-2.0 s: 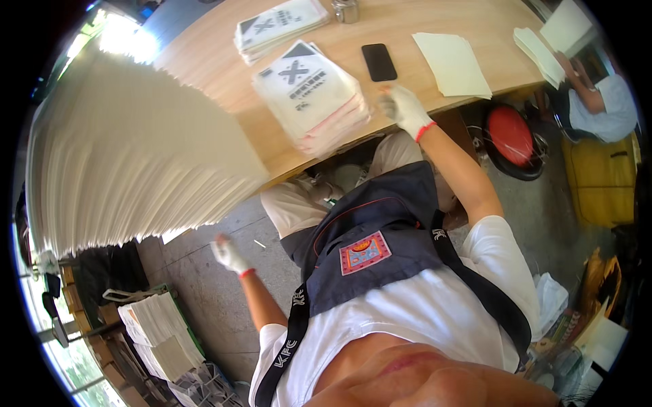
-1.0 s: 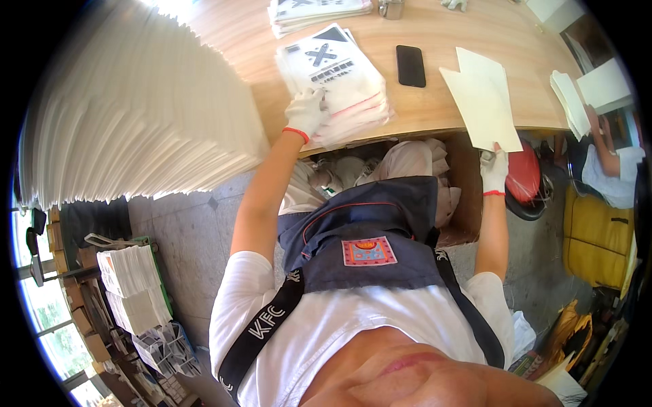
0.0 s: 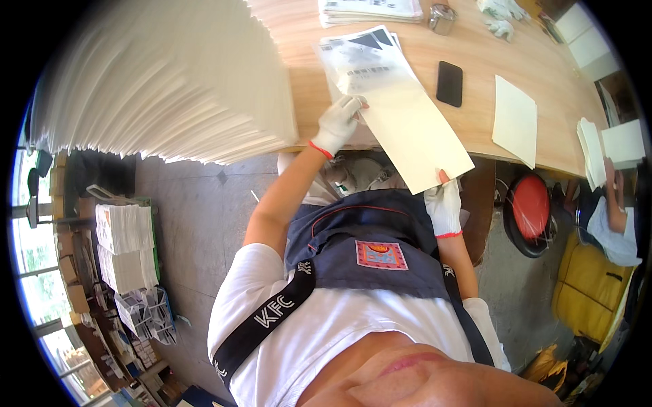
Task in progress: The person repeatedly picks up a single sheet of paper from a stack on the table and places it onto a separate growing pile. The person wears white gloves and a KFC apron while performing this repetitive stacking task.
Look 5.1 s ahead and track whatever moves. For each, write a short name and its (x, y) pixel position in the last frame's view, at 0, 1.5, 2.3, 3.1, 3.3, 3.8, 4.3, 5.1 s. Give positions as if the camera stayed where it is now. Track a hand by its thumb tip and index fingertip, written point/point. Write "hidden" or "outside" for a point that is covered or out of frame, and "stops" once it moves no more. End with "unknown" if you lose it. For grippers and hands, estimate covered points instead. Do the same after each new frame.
cream paper sheet: (415, 135) (374, 111) (369, 120) hidden hidden hidden hidden hidden
printed clear plastic bag: (369, 73) (374, 107) (367, 118) hidden hidden hidden hidden hidden
cream paper sheet: (515, 119) (515, 119) (515, 119) (515, 119) (515, 119) (515, 119) (515, 120) (482, 134)
left hand: (351, 114)/(360, 107) (350, 162)/(354, 165) (337, 154)/(333, 158) unknown
right hand: (444, 169)/(441, 159) (361, 170)/(361, 162) (408, 153)/(412, 153) outside unknown

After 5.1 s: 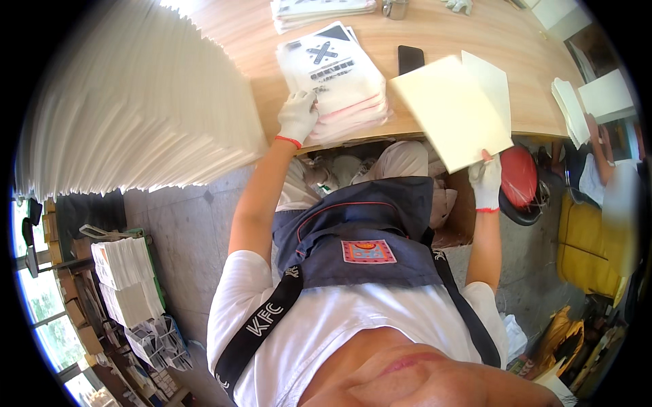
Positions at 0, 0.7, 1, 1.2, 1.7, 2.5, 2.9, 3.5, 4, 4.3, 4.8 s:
cream paper sheet: (451, 112) (380, 135) (376, 135) (378, 138) (341, 103) (339, 108) (335, 107) (312, 88) hidden hidden hidden
printed clear plastic bag: (330, 73) (335, 76) (334, 82) (337, 86) (343, 100) (343, 106) (334, 104) (327, 79) hidden hidden hidden
left hand: (312, 105)/(314, 100) (313, 118)/(322, 108) (325, 117)/(311, 105) (340, 121)/(355, 113) (353, 163)/(356, 156) (318, 171)/(317, 167) (321, 159)/(317, 159) (305, 148)/(293, 140) unknown
right hand: (484, 149)/(483, 136) (420, 161)/(419, 152) (418, 167)/(414, 159) (419, 175)/(413, 165) (373, 146)/(362, 144) (463, 164)/(462, 162) (390, 141)/(393, 136) (383, 126)/(375, 130) unknown

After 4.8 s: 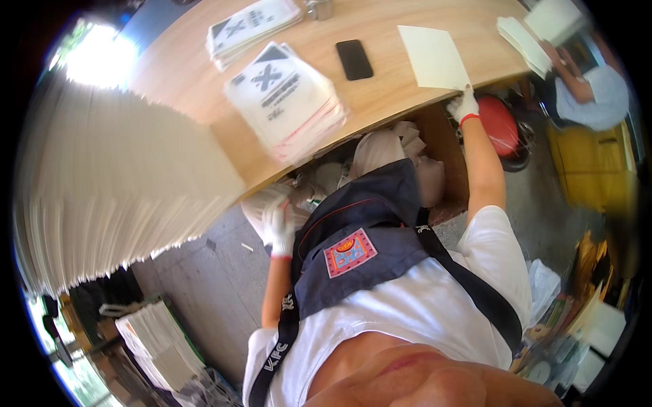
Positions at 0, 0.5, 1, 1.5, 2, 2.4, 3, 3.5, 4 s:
cream paper sheet: (435, 58) (428, 48) (345, 136) (336, 138) (336, 135) (325, 144) (294, 125) (287, 127) (287, 127)
printed clear plastic bag: (284, 96) (278, 95) (279, 92) (277, 94) (279, 90) (287, 100) (297, 122) (291, 124) (288, 124)
left hand: (285, 213)/(284, 203) (279, 131)/(278, 120) (265, 133)/(269, 126) (271, 143)/(270, 132) (284, 137)/(291, 135) (307, 149)/(321, 136) (311, 178)/(315, 177) (299, 185)/(305, 187) (299, 185)/(297, 183)
right hand: (465, 86)/(458, 91) (460, 72)/(459, 67) (399, 129)/(390, 122) (395, 140)/(391, 133) (398, 139)/(394, 133) (390, 151)/(383, 142) (328, 165)/(322, 165) (359, 145)/(354, 145) (360, 143)/(355, 134)

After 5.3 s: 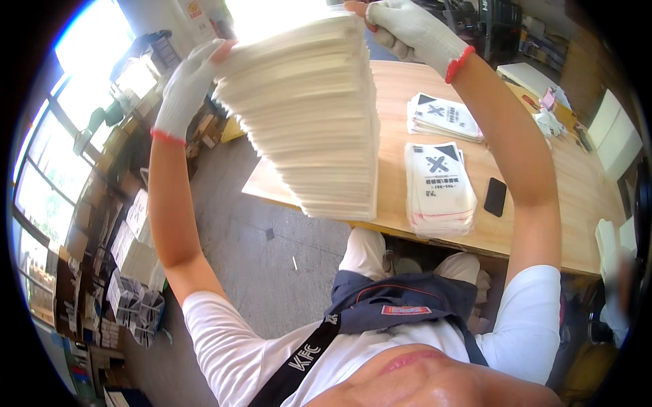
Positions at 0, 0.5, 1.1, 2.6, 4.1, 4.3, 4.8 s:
bunch of cream paper sheets: (608, 249) (608, 249) (608, 249) (604, 257) (546, 220) (542, 220) (539, 215)
cream paper sheet: hidden hidden hidden hidden hidden (537, 222) (534, 237)
left hand: (220, 48)/(229, 37) (210, 63)/(220, 54) (459, 233)/(469, 211) unknown
right hand: (350, 13)/(358, 30) (365, 10)/(361, 13) (532, 184)/(527, 179) (597, 278)/(596, 276) (538, 261)/(531, 263) (531, 253)/(527, 252) (538, 272)/(541, 265)

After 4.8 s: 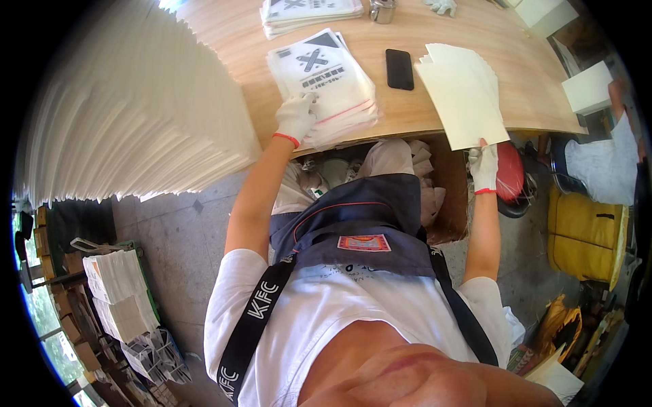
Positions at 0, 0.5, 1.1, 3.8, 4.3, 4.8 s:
cream paper sheet: (464, 102) (375, 140) (375, 139) (317, 119) hidden hidden
printed clear plastic bag: (322, 79) (323, 78) (325, 79) (315, 117) hidden hidden
left hand: (308, 110)/(312, 102) (303, 111)/(311, 105) (306, 119)/(315, 103) (299, 151)/(294, 153) unknown
right hand: (481, 139)/(482, 131) (421, 160)/(413, 147) (410, 169)/(406, 156) (368, 141)/(362, 145) outside unknown

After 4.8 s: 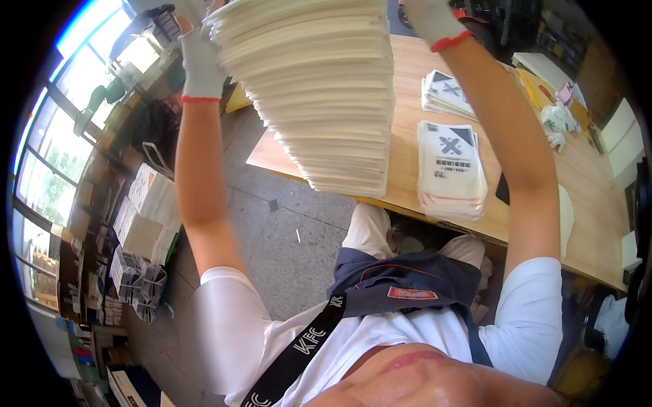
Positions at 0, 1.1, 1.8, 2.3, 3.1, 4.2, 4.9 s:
cream paper sheet: hidden (547, 219) (540, 234) (465, 239) (463, 229) (442, 224) (443, 190)
printed clear plastic bag: (451, 165) (451, 165) (453, 165) (454, 165) (452, 166) (439, 181) (445, 187)
left hand: (196, 11)/outside (397, 224)/(404, 216) (431, 186)/(437, 179) (425, 183)/(431, 180) (430, 199)/(433, 190) (413, 220)/(423, 221) (421, 240)/(426, 241)
right hand: outside (539, 244)/(532, 248) (550, 261)/(553, 253) (497, 260)/(495, 252) (483, 259)/(482, 252) (459, 254)/(456, 251) (448, 238)/(441, 233)

